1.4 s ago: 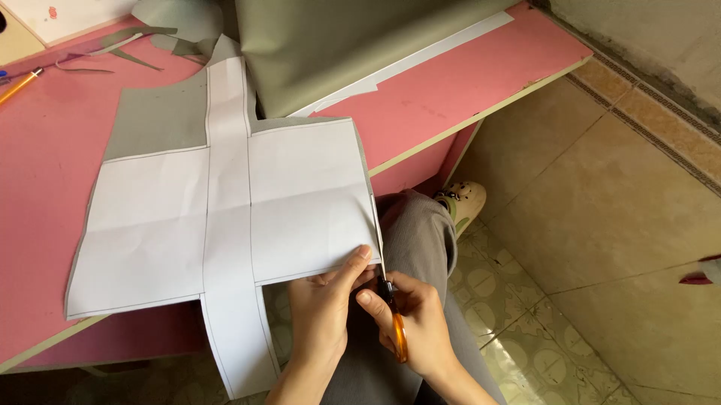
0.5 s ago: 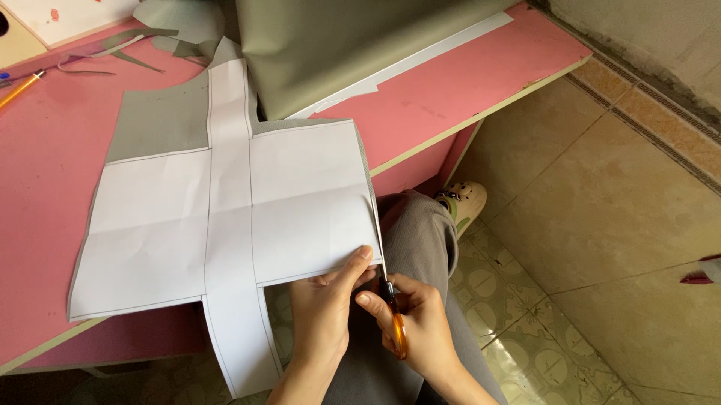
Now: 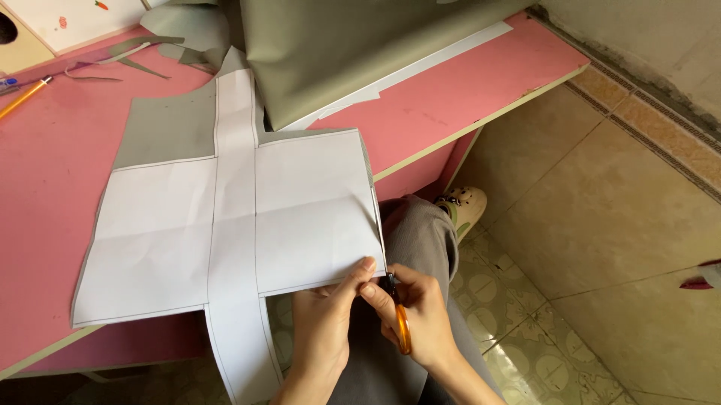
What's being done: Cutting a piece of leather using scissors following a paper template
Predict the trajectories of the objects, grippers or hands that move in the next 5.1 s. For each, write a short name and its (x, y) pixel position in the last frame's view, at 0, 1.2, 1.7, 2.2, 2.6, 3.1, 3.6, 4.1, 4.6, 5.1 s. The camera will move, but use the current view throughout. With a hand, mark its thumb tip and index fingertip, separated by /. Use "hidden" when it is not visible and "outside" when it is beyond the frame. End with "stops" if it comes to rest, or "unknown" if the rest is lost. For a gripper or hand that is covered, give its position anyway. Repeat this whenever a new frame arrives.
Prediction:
orange-handled scissors: (390, 281) (393, 278) (394, 275) (394, 273) (395, 270) (394, 270) (397, 265) (399, 250) (396, 241) (400, 227)
white paper template on grey leather piece: (234, 219) (235, 221) (237, 223) (236, 224) (236, 223) (237, 223) (236, 223) (241, 214) (239, 207) (239, 198)
left hand: (369, 264)/(357, 257) (372, 263)/(359, 251) (373, 269)/(363, 254) (372, 270)/(365, 259) (374, 271)/(367, 259) (374, 270)/(368, 259) (359, 264)/(380, 282) (259, 128)/(266, 104) (305, 129)/(293, 126) (281, 115)/(236, 105)
right hand: (360, 287)/(366, 292) (366, 284)/(380, 301) (364, 275)/(376, 291) (364, 276)/(376, 291) (367, 275)/(388, 291) (366, 274)/(383, 291) (368, 267)/(391, 293) (373, 256)/(412, 277) (371, 248)/(405, 268) (370, 241)/(414, 255)

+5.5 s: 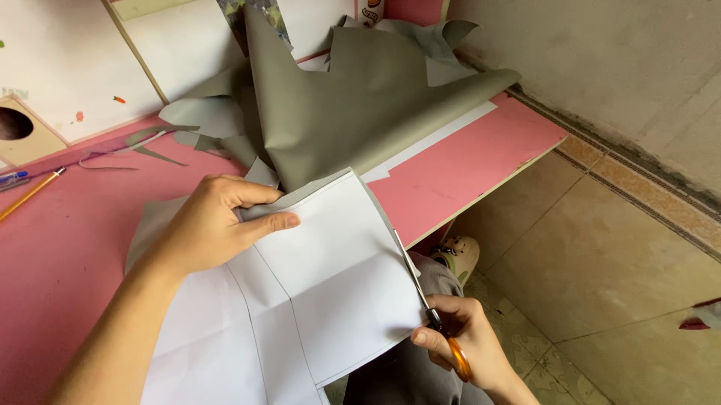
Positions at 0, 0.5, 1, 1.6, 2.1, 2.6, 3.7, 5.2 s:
orange-handled scissors: (431, 314) (424, 297) (423, 298) (421, 298) (413, 285) (412, 284) (404, 271) (394, 242)
white paper template on grey leather piece: (270, 304) (267, 310) (264, 312) (263, 313) (260, 312) stops
left hand: (299, 217)/(233, 212) (296, 220)/(231, 219) (295, 221)/(230, 219) (294, 219)/(235, 226) (290, 218)/(228, 223) (290, 218)/(225, 218) (288, 218)/(225, 221) (276, 224)/(235, 242)
right hand: (411, 335)/(412, 328) (399, 310)/(415, 318) (399, 312)/(432, 323) (398, 315)/(436, 322) (390, 301)/(384, 283) (388, 303)/(384, 277) (375, 289)/(425, 295) (375, 257)/(391, 258)

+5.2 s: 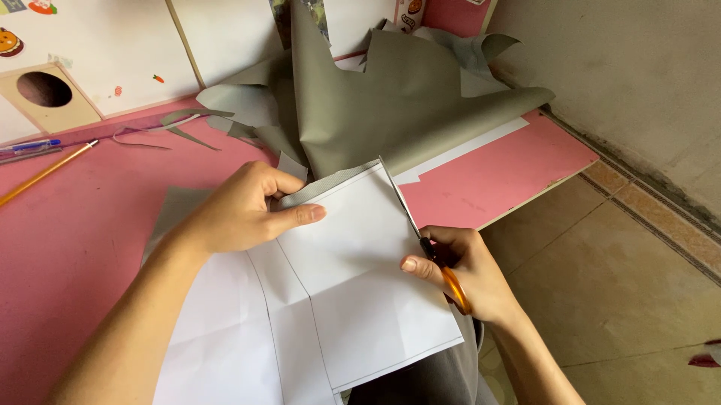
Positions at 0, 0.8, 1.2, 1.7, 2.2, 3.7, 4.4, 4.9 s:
orange-handled scissors: (426, 245) (428, 249) (440, 261) (435, 286) (427, 272) (424, 261) (418, 250) (419, 249)
white paper template on grey leather piece: (290, 304) (288, 305) (286, 299) (283, 296) (281, 301) (277, 305) (272, 305) (270, 306)
left hand: (316, 215)/(275, 228) (342, 208)/(316, 213) (382, 207)/(334, 189) (376, 208)/(317, 168) (376, 214)/(318, 175) (375, 213)/(318, 175) (376, 192)/(387, 200) (376, 191)/(377, 208)
right hand: (406, 258)/(421, 262) (405, 262)/(412, 259) (430, 282)/(443, 295) (408, 303)/(407, 296) (409, 284)/(392, 271) (411, 280)/(389, 265) (408, 274)/(391, 264) (408, 273)/(384, 257)

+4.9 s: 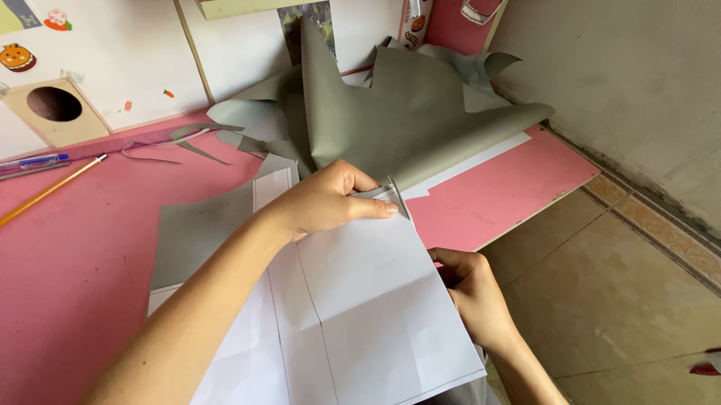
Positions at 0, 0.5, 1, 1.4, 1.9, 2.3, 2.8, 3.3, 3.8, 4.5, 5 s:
orange-handled scissors: (435, 266) (428, 254) (389, 186) (380, 178) (408, 233) (410, 214) (443, 202) (461, 218) (494, 252) (457, 272) (438, 281)
white paper template on grey leather piece: (300, 328) (300, 332) (296, 326) (292, 321) (289, 316) (284, 311) (291, 315) (297, 321) stops
thin grey leather offcut strip: hidden hidden hidden hidden hidden hidden hidden (432, 225) (279, 128) (206, 154) (206, 154)
left hand: (396, 210)/(397, 226) (398, 215)/(404, 228) (380, 197)/(356, 209) (367, 189)/(355, 203) (358, 187)/(360, 200) (335, 191)/(343, 195) (362, 217)/(351, 223) (407, 235)/(415, 185) (255, 140)/(250, 133) (458, 252)/(443, 257) (428, 249)/(416, 265)
right hand: (425, 290)/(400, 273) (422, 282)/(401, 274) (404, 270)/(395, 255) (397, 263)/(386, 254) (386, 255)/(376, 245) (415, 239)/(413, 227) (449, 223)/(449, 211) (447, 257)/(456, 235) (462, 271)/(476, 260) (469, 311)/(474, 259) (467, 318)/(459, 270)

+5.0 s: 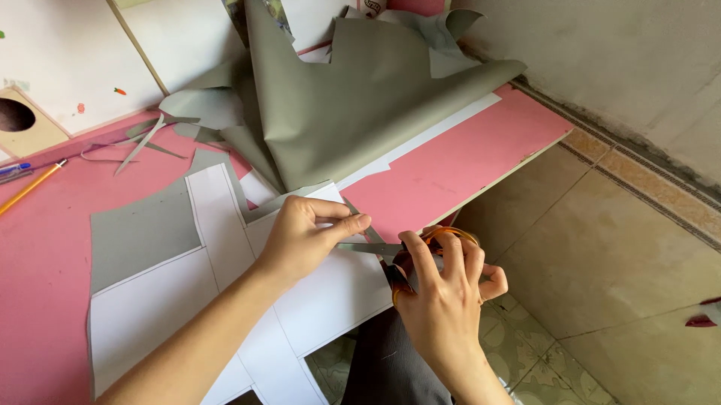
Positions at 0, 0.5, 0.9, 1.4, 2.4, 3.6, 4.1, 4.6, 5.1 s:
orange-handled scissors: (389, 251) (392, 251) (396, 251) (394, 252) (400, 254) (396, 249) (421, 251) (473, 241) (404, 270)
left hand: (370, 220)/(362, 236) (366, 222)/(369, 238) (372, 225)/(375, 239) (364, 223)/(371, 245) (367, 230)/(377, 247) (371, 217)/(364, 243) (343, 202)/(350, 213) (343, 337)/(284, 356) outside/(194, 404)
right hand: (421, 284)/(407, 238) (408, 281)/(408, 235) (406, 284)/(409, 236) (410, 285)/(408, 238) (415, 286)/(416, 240) (405, 292)/(409, 238) (438, 287)/(438, 241) (461, 268)/(486, 235) (370, 289)/(384, 269)

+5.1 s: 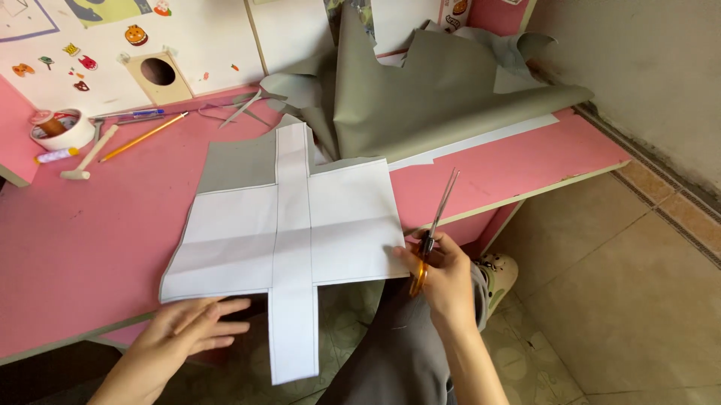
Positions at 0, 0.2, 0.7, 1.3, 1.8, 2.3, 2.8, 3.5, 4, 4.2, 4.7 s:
orange-handled scissors: (428, 242) (400, 262) (408, 262) (395, 262) (454, 261) (445, 254) (440, 274) stops
white paper template on grey leather piece: (293, 232) (274, 230) (252, 257) (221, 238) (352, 190) (349, 175) (325, 161) stops
left hand: (217, 304)/(244, 303) (220, 262)/(224, 253) (209, 293)/(203, 264) (170, 259)/(160, 205) (320, 194)/(324, 169) (307, 163)/(311, 138) (289, 152)/(293, 128) stops
right hand: (396, 250)/(411, 238) (370, 272)/(387, 259) (369, 269)/(394, 266) (352, 275)/(374, 278) (421, 259)/(425, 254) (418, 258)/(425, 265) (435, 293)/(416, 279) (425, 290)/(414, 272) stops

